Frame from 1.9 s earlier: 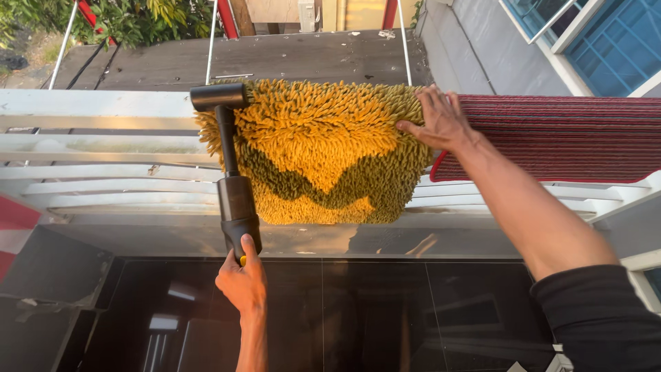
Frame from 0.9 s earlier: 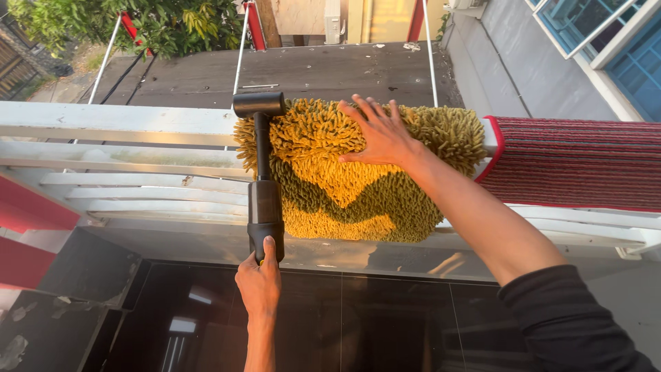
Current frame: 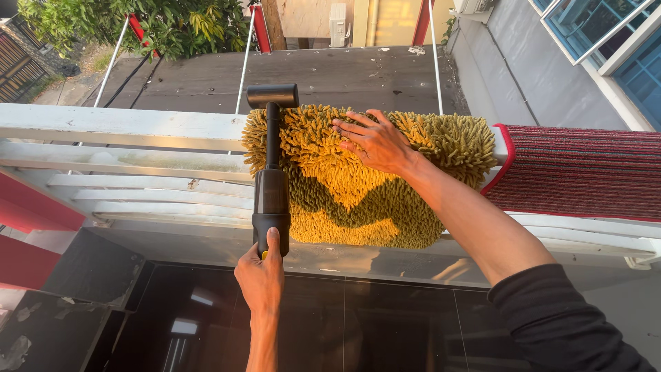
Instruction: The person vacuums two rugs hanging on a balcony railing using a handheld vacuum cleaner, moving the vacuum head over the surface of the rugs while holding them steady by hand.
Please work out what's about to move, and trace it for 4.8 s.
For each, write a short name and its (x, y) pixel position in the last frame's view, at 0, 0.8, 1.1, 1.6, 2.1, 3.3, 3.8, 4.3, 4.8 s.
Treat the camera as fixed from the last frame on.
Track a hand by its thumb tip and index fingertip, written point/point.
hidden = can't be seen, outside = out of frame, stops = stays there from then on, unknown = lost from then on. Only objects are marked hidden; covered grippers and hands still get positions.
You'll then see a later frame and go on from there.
black handheld vacuum cleaner: (272, 181) (272, 195) (273, 208) (279, 228) (278, 245) (281, 231) (278, 224) (296, 213) (293, 227)
left hand: (272, 229)/(276, 252) (275, 243)/(276, 262) (281, 259)/(287, 277) (292, 276)/(297, 286) (289, 290)/(289, 297) (289, 278)/(289, 284) (285, 273)/(285, 283) (304, 261)/(305, 269) (301, 275)/(305, 286)
right hand: (342, 147)/(336, 127) (339, 138)/(343, 112) (338, 135)/(343, 112) (350, 121)/(351, 112) (353, 120)/(350, 110) (354, 121)/(352, 111) (356, 117)/(355, 110) (363, 120)/(357, 112) (363, 118)/(358, 110)

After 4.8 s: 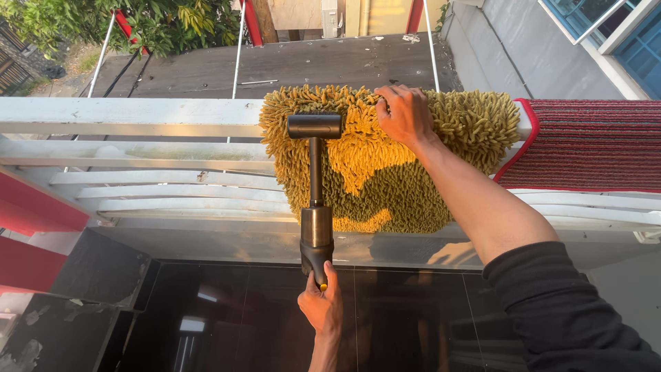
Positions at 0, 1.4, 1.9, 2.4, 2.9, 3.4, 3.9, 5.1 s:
black handheld vacuum cleaner: (316, 215) (329, 216) (325, 236) (336, 196) (343, 213) (339, 240) (347, 204) (348, 216)
left hand: (328, 263)/(331, 275) (340, 259)/(336, 270) (334, 278)/(334, 294) (344, 244)/(345, 256) (354, 257)/(354, 271) (349, 283)/(352, 299) (357, 250)/(358, 268) (355, 264)/(353, 277)
right hand: (383, 101)/(377, 93) (385, 100)/(379, 94) (382, 101)/(376, 93) (386, 87)/(378, 82) (387, 87)/(380, 83) (388, 88)/(381, 86) (395, 85)/(384, 84) (396, 84)/(385, 86)

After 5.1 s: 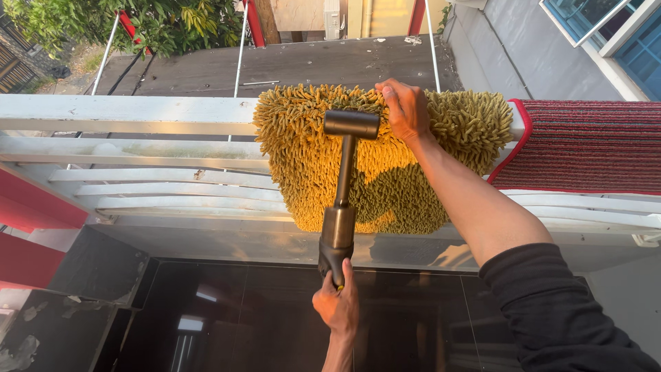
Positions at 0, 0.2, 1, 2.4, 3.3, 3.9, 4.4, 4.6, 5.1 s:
black handheld vacuum cleaner: (340, 215) (344, 205) (340, 235) (348, 232) (348, 227) (343, 232) (364, 193) (367, 201) (361, 241)
left hand: (346, 262)/(345, 275) (353, 250)/(353, 268) (345, 279)/(342, 295) (352, 277)/(350, 292) (357, 270)/(357, 285) (356, 276)/(358, 294) (376, 241)/(376, 257) (380, 246)/(380, 265) (373, 283)/(374, 298)
right hand: (388, 85)/(377, 87) (390, 84)/(380, 87) (386, 85)/(378, 87) (391, 84)/(381, 85) (397, 92)/(391, 107) (408, 118)/(397, 114) (407, 114)/(402, 98) (410, 108)/(404, 93) (411, 108)/(406, 95)

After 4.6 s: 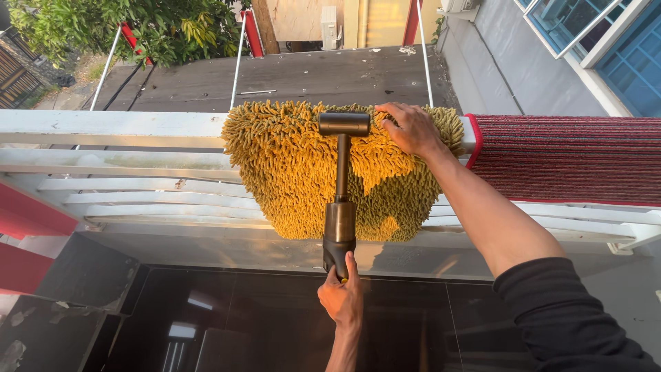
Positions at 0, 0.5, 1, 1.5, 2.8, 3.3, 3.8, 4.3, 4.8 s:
black handheld vacuum cleaner: (340, 210) (337, 249) (344, 255) (349, 234) (354, 225) (351, 244) (358, 238) (357, 239) (354, 255)
left hand: (351, 254)/(353, 272) (346, 290)/(348, 305) (351, 298)/(351, 312) (358, 277)/(359, 293) (363, 269)/(363, 284) (361, 286)/(360, 303) (366, 283)/(367, 293) (366, 282)/(366, 298) (363, 299)/(361, 314)
right hand: (383, 121)/(377, 107) (383, 121)/(380, 108) (386, 120)/(380, 108) (395, 109)/(383, 109) (405, 100)/(389, 101) (399, 102)/(387, 101) (405, 98)/(387, 97) stops

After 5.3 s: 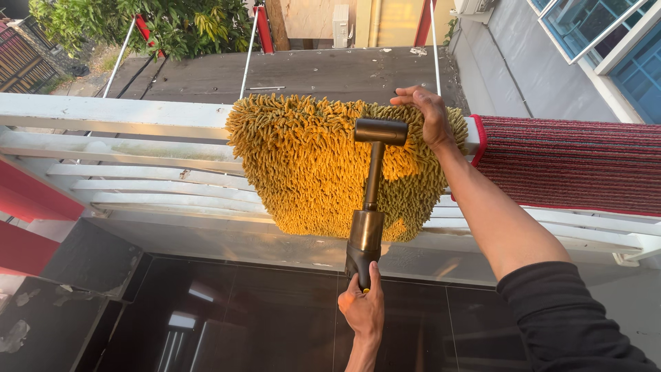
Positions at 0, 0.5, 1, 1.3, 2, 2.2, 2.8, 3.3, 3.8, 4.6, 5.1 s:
black handheld vacuum cleaner: (368, 218) (362, 238) (363, 248) (366, 232) (367, 233) (367, 239) (378, 251) (382, 223) (377, 244) (388, 220) (381, 238)
left hand: (374, 263)/(373, 281) (369, 279)/(367, 296) (370, 292)/(370, 309) (374, 280)/(377, 296) (378, 278)/(380, 293) (376, 282)/(376, 298) (382, 297)/(381, 315) (389, 267)/(389, 286) (385, 286)/(385, 304) (394, 263)/(393, 282) (386, 280)/(388, 301)
right hand: (418, 94)/(398, 91) (412, 94)/(395, 93) (413, 96)/(393, 101) (410, 102)/(403, 113) (401, 106)/(388, 114) (408, 116)/(383, 114) (409, 115)/(395, 107) (428, 89)/(407, 97) stops

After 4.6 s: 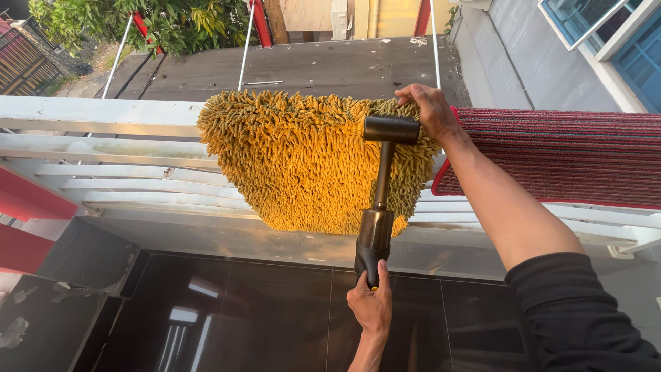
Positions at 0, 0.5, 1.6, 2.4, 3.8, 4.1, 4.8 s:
black handheld vacuum cleaner: (377, 218) (371, 236) (383, 233) (379, 256) (389, 243) (391, 245) (392, 236)
left hand: (382, 261)/(382, 280) (376, 278)/(378, 299) (387, 275)/(386, 295) (378, 301)/(376, 320) (393, 286)/(392, 303) (392, 290)/(391, 311) (396, 280)/(392, 300)
right hand: (417, 84)/(397, 94) (418, 84)/(401, 93) (434, 68)/(403, 94) (432, 71)/(403, 95) (435, 68)/(404, 94) stops

